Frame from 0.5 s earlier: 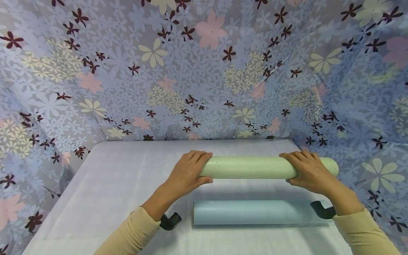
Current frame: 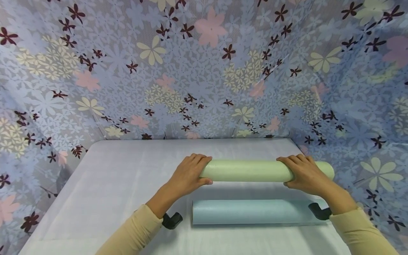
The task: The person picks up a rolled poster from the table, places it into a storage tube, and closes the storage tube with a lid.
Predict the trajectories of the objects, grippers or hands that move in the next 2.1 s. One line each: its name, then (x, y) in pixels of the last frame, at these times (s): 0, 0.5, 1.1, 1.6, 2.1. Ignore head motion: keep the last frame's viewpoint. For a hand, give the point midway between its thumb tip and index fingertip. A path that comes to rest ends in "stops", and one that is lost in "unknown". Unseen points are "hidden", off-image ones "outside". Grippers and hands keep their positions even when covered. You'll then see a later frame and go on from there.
light green rolled poster: (266, 171) (262, 172) (257, 177) (255, 180) hidden
left hand: (217, 170) (217, 171) (215, 176) (214, 179) unknown
right hand: (284, 171) (280, 172) (275, 176) (274, 182) unknown

